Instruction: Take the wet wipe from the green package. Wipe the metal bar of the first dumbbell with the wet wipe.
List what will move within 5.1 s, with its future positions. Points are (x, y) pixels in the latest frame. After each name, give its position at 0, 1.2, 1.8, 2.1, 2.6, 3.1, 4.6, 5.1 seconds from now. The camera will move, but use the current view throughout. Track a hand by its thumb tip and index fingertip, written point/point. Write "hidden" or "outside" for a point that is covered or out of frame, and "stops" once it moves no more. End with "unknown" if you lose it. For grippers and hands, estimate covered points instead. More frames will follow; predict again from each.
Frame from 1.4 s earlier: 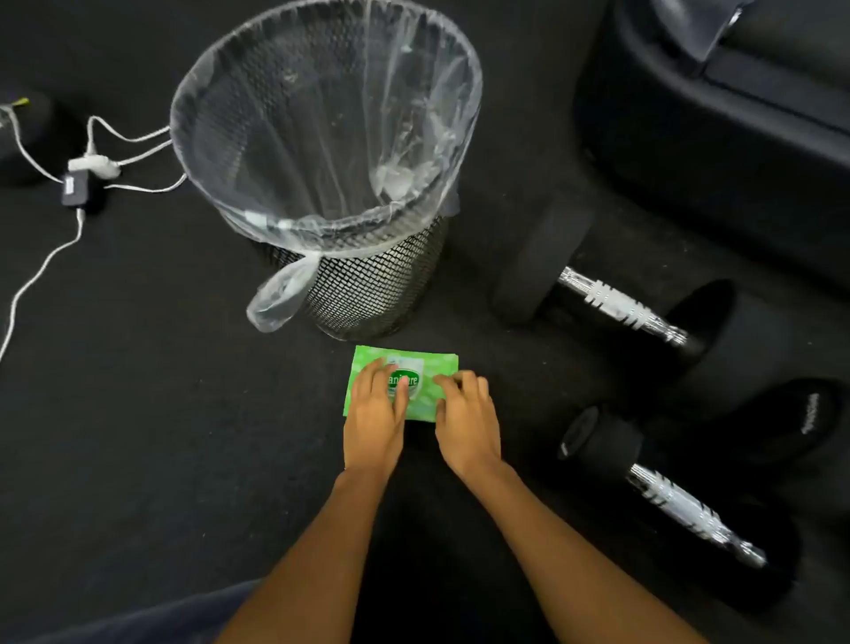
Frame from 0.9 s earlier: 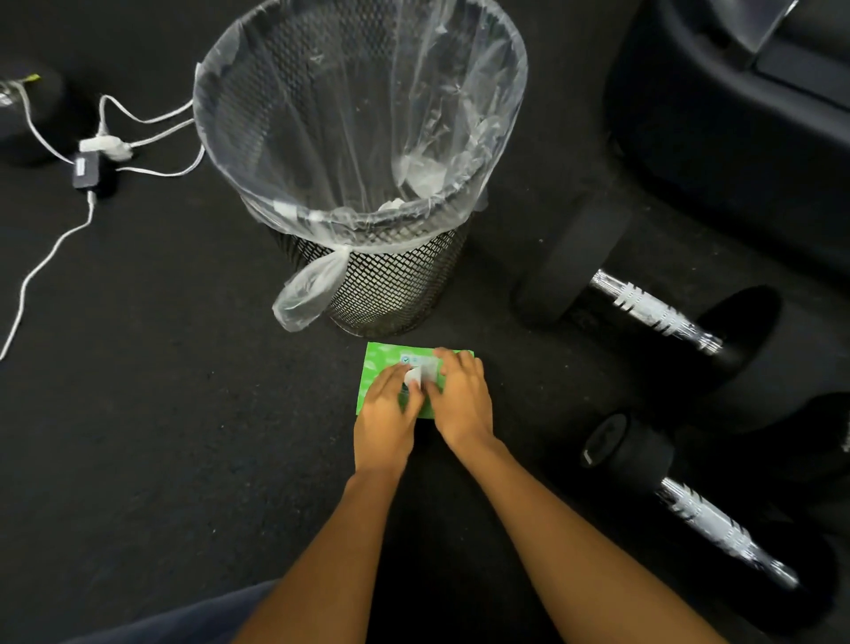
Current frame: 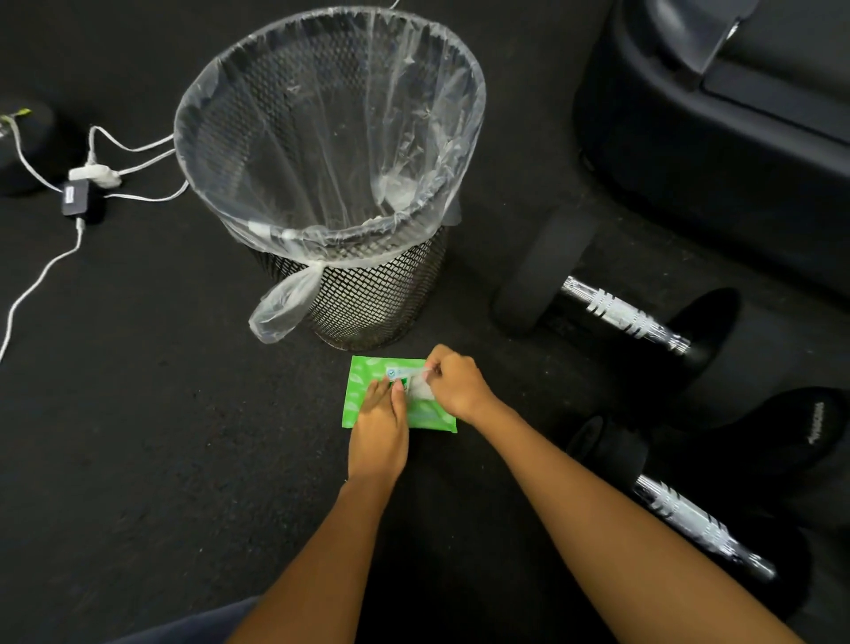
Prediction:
white wet wipe: (421, 385) (610, 291) (582, 291) (572, 291) (569, 289) (586, 299) (571, 289) (568, 289)
green wet wipe package: (401, 394) (432, 395) stops
left hand: (400, 387)/(390, 374) (593, 227)/(607, 206) (583, 230)/(590, 210) (583, 231)/(587, 213) (584, 232)/(587, 214) (592, 231)/(588, 216) (582, 231)/(590, 212) (595, 231)/(587, 215)
right hand: (429, 370)/(427, 372) (628, 272)/(611, 269) (598, 267)/(601, 257) (577, 302)/(583, 276) (572, 288)/(574, 270) (594, 290)/(599, 279) (575, 297)/(579, 265) (575, 303)/(575, 274)

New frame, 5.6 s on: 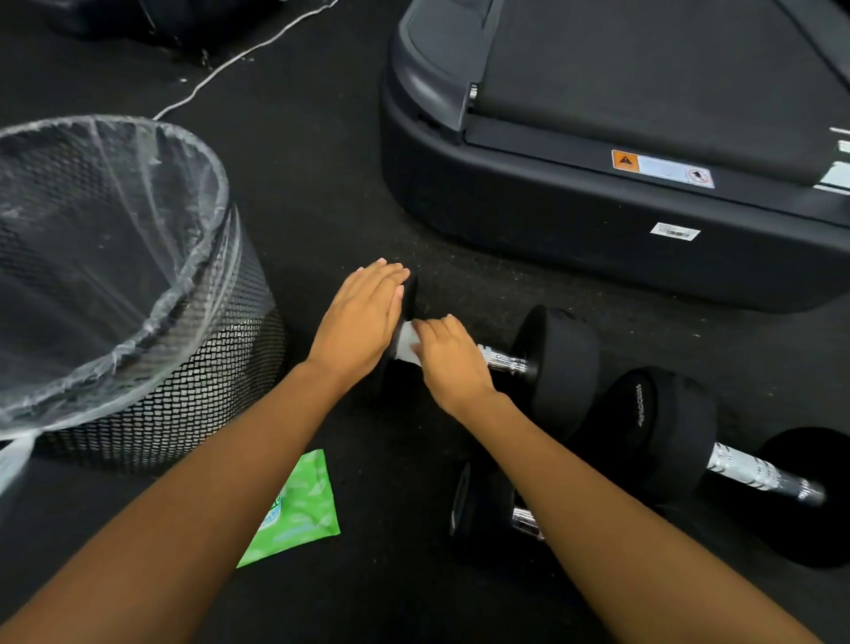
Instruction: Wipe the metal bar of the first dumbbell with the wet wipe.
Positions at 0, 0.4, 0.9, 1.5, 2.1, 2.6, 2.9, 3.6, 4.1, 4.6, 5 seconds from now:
white wet wipe: (408, 343) (420, 344) (410, 343) (406, 341) (435, 345) (430, 346) (407, 341) (415, 344) (411, 338) (416, 341) (423, 341)
right hand: (415, 342)/(414, 314) (428, 346)/(421, 319) (415, 341)/(417, 313) (405, 341)/(411, 318) (431, 347)/(434, 323) (424, 343)/(433, 321) (410, 338)/(409, 315) (409, 338)/(415, 324) (427, 338)/(423, 329) (423, 332)/(423, 324) (432, 358)/(423, 327)

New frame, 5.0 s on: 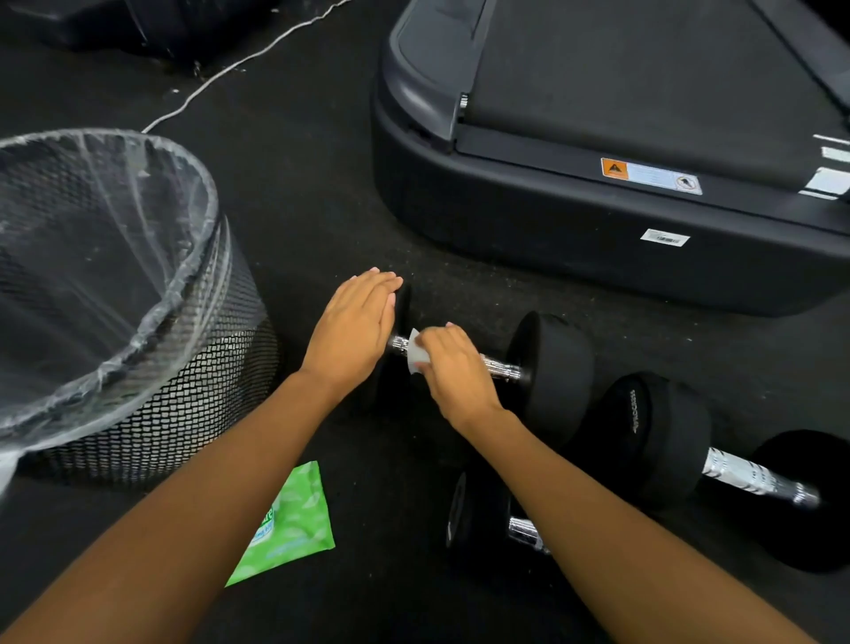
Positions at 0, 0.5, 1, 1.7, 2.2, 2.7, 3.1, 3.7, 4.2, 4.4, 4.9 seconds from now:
white wet wipe: (417, 351) (401, 350) (406, 349) (418, 347) (411, 343) (402, 343) (411, 344) (399, 352) (402, 349) (426, 348) (425, 347)
right hand: (427, 367)/(417, 336) (407, 365)/(406, 332) (408, 344)/(404, 326) (430, 337)/(436, 342) (421, 333)/(429, 346) (408, 333)/(412, 345) (418, 332)/(422, 344) (406, 357)/(402, 323) (413, 356)/(408, 327) (440, 343)/(440, 343) (433, 334)/(434, 350)

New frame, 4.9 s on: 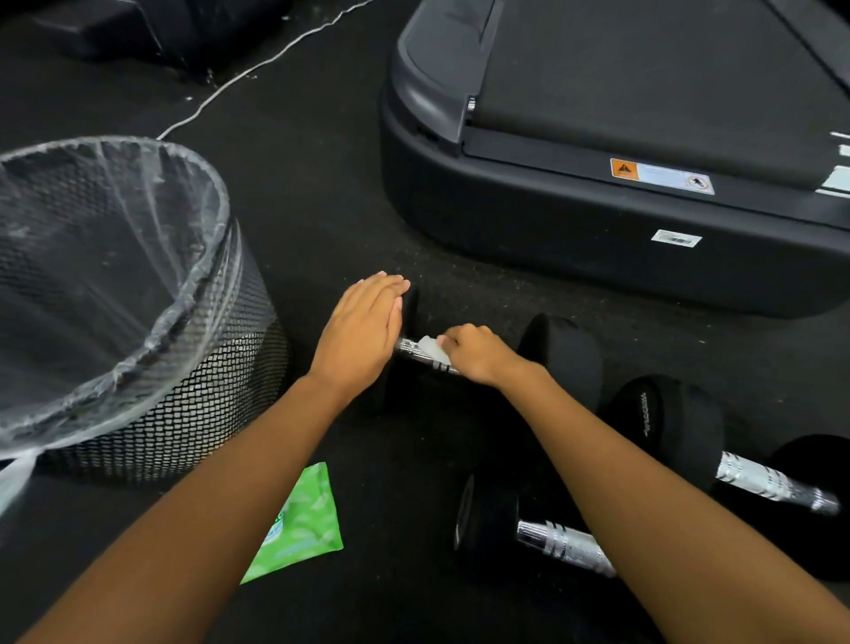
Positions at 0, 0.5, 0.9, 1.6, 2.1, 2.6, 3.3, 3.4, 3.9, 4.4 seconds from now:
white wet wipe: (433, 349) (431, 349) (424, 354) (413, 351) (424, 355) (425, 355) (431, 352) (413, 350) stops
right hand: (441, 336)/(442, 351) (437, 335)/(438, 348) (425, 362)/(426, 333) (427, 374)/(422, 349) (434, 357)/(430, 332) (439, 362)/(429, 338) (449, 341)/(442, 333) (430, 338)/(423, 328) (417, 345)/(414, 331) (419, 368)/(416, 335)

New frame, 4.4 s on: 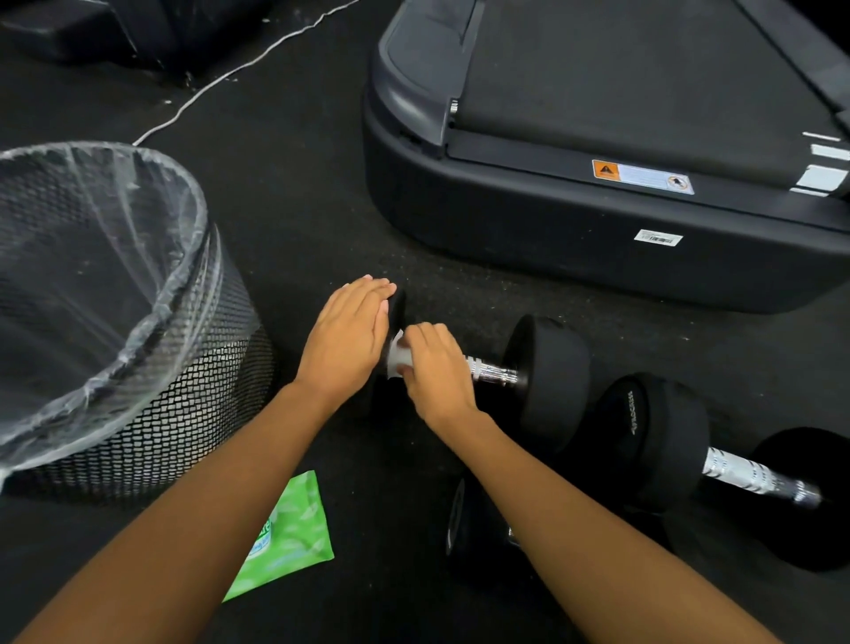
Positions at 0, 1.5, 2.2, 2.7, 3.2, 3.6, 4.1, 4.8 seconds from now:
white wet wipe: (398, 356) (425, 365) (443, 368) (467, 373) (475, 371) (485, 372) (479, 368) (501, 378)
left hand: (379, 304)/(388, 283) (378, 305)/(387, 285) (385, 306)/(392, 284) (447, 378)/(474, 337) (478, 367)/(478, 343) (488, 362)/(493, 347) (484, 352)/(472, 357) (502, 366)/(502, 361)
right hand: (408, 372)/(404, 340) (430, 361)/(422, 328) (452, 367)/(446, 331) (500, 333)/(489, 309) (537, 321)/(534, 309) stops

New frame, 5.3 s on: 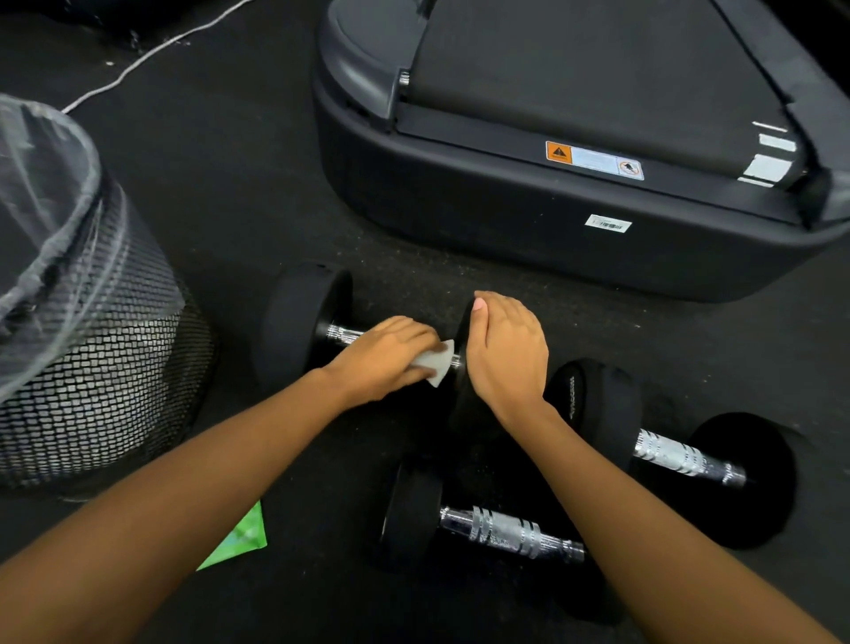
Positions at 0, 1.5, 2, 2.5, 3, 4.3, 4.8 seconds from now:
left hand: (435, 368)/(440, 339) (437, 338)/(428, 350) (456, 337)/(441, 349) (447, 354)/(447, 342) (427, 365)/(435, 330) (440, 341)/(444, 338) (432, 330)/(422, 346)

